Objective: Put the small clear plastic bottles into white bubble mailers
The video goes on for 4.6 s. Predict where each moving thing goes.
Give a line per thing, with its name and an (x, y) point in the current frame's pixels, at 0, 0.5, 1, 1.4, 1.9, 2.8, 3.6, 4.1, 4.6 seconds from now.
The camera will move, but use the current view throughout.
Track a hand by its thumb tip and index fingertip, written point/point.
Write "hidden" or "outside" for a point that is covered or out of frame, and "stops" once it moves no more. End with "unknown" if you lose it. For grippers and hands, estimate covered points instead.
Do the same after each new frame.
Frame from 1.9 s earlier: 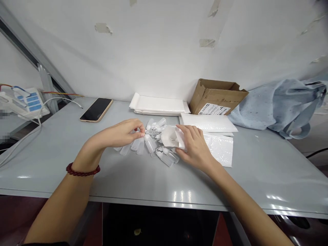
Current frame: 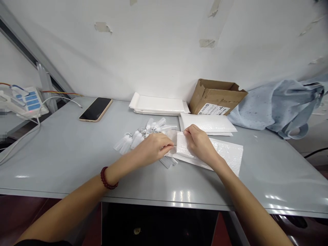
white bubble mailer: (207, 152) (204, 153) (203, 154) (201, 153) (201, 153) (184, 140) (201, 142) (209, 143) (210, 120)
left hand: (172, 146)/(173, 151) (174, 154)/(175, 164) (171, 149)/(180, 153) (172, 152)/(182, 146) (179, 146)/(184, 151) (165, 134)/(164, 132) (169, 139)/(177, 138) (174, 136)/(178, 139) (194, 119)/(188, 120)
right hand: (186, 132)/(186, 138) (187, 131)/(188, 138) (184, 133)/(185, 138) (183, 132)/(184, 139) (183, 132)/(184, 138) (164, 155)/(165, 137) (183, 141)/(175, 133) (191, 140)/(181, 135) (186, 133)/(195, 117)

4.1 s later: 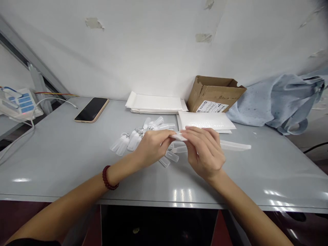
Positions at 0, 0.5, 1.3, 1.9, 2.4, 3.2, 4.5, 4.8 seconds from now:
white bubble mailer: (208, 142) (209, 117) stops
white bubble mailer: (155, 102) (155, 102) (155, 102) (155, 101) (162, 96) (174, 118) (201, 127) (198, 134)
left hand: (171, 135)/(176, 138) (192, 117)/(186, 119) (163, 111)/(161, 108) (154, 107)/(156, 110) (156, 104)/(159, 104) (143, 117)/(140, 107) (166, 156)/(171, 154) (161, 156)/(166, 156)
right hand: (188, 139)/(178, 135) (185, 132)/(193, 116) (187, 135)/(194, 121) (186, 134)/(192, 120) (189, 127)/(202, 106) (201, 128)/(188, 116) (195, 132)/(198, 113) (191, 140)/(187, 122)

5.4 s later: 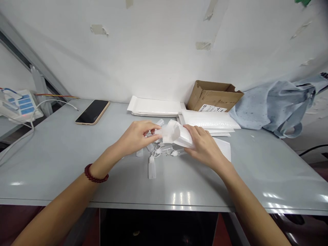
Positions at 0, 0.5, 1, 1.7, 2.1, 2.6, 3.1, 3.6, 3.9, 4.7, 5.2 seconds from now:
white bubble mailer: (196, 140) (194, 143) (201, 134) (196, 138) (196, 141) (195, 141) (194, 147) (195, 140) stops
small clear plastic bottle: (158, 132) (164, 135) hidden hidden hidden hidden hidden hidden hidden hidden hidden
small clear plastic bottle: (152, 167) (152, 167) (152, 167) (152, 167) (152, 167) (152, 167) (152, 167) (156, 166) (159, 167) (162, 134) (157, 134)
small clear plastic bottle: (177, 152) (177, 152) (177, 154) (150, 132) (149, 128) (154, 129) hidden hidden hidden hidden hidden
left hand: (161, 136)/(162, 132) (166, 137)/(171, 135) (169, 159)/(165, 157) (156, 135)/(154, 139) (143, 129)/(146, 135) (145, 128)/(147, 132) (166, 143)/(164, 149) (151, 168)/(157, 168) (151, 165)/(160, 168) (158, 138)/(165, 133) (159, 133)/(159, 131)
right hand: (188, 146)/(183, 128) (184, 148)/(179, 128) (191, 139)/(192, 119) (188, 144)/(186, 124) (186, 147)/(181, 128) (186, 146)/(182, 127) (179, 151)/(172, 132) (186, 146)/(182, 126) (186, 146)/(183, 126) (185, 148)/(180, 128) (185, 148)/(180, 129)

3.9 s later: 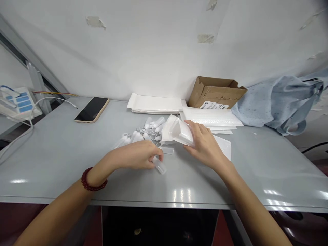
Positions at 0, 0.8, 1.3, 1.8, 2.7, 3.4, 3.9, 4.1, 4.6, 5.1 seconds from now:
white bubble mailer: (196, 137) (195, 140) (195, 140) (196, 143) (192, 143) (185, 142) (188, 143) (191, 145) (197, 142) (209, 144)
small clear plastic bottle: (159, 165) (163, 131) (158, 131) hidden hidden hidden hidden hidden hidden hidden
left hand: (152, 163)/(161, 165) (159, 136)/(166, 130) (159, 130)/(160, 128) (161, 138)/(165, 141) (163, 132)/(160, 134) (160, 124)/(158, 137) (165, 133)/(166, 141) (162, 146)/(177, 139) (166, 140)/(173, 140) (169, 143)/(174, 146)
right hand: (187, 144)/(184, 124) (186, 146)/(181, 126) (186, 145)/(181, 126) (183, 147)/(178, 129) (182, 150)/(176, 128) (181, 147)/(167, 133) (181, 145)/(167, 136) (186, 145)/(170, 136) (178, 146)/(170, 140) (188, 147)/(180, 146)

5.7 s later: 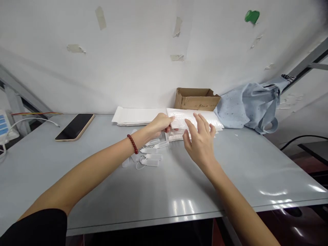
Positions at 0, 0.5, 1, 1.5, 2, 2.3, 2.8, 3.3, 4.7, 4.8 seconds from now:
white bubble mailer: (140, 115) (140, 115) (140, 115) (139, 114) (130, 112) (139, 121) (148, 140) (153, 146) (180, 147) (179, 148)
left hand: (176, 118)/(174, 124) (173, 120)/(169, 130) (147, 121)/(146, 121) (143, 119)/(146, 123) (126, 114)/(132, 118) (132, 129)/(141, 122) (156, 157)/(159, 151) (131, 143)/(137, 139) (146, 164)/(147, 165) (146, 165)/(146, 167)
right hand: (187, 130)/(184, 120) (194, 132)/(187, 121) (200, 134)/(188, 122) (200, 134)/(188, 123) (200, 134)/(188, 123) (193, 132)/(189, 115) (173, 148)/(169, 139) (174, 151)/(165, 138) (177, 152)/(171, 140) (177, 154)/(170, 142)

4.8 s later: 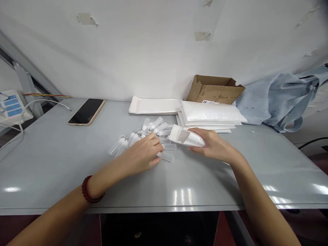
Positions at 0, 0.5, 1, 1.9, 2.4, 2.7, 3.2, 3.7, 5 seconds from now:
white bubble mailer: (198, 141) (200, 144) (198, 149) (198, 147) (198, 151) (198, 147) (202, 145) (201, 146) (195, 149)
small clear plastic bottle: (166, 156) (163, 146) hidden hidden hidden hidden hidden hidden hidden
small clear plastic bottle: (169, 147) hidden hidden (160, 139) hidden hidden hidden hidden hidden
small clear plastic bottle: (165, 140) hidden hidden hidden hidden (158, 140) (160, 140) (159, 143) hidden
left hand: (159, 155)/(159, 157) (159, 151)/(158, 147) (167, 145)/(174, 141) (159, 142)/(161, 138) (169, 151)/(173, 149) (153, 140)/(155, 141) (152, 143)/(152, 147) (148, 144)/(147, 149) (160, 137)/(161, 132)
right hand: (191, 147)/(184, 134) (190, 150)/(181, 136) (188, 155)/(177, 139) (189, 152)/(178, 136) (184, 157)/(174, 139) (186, 151)/(178, 134) (189, 150)/(181, 132) (191, 151)/(180, 133) (186, 156)/(174, 136)

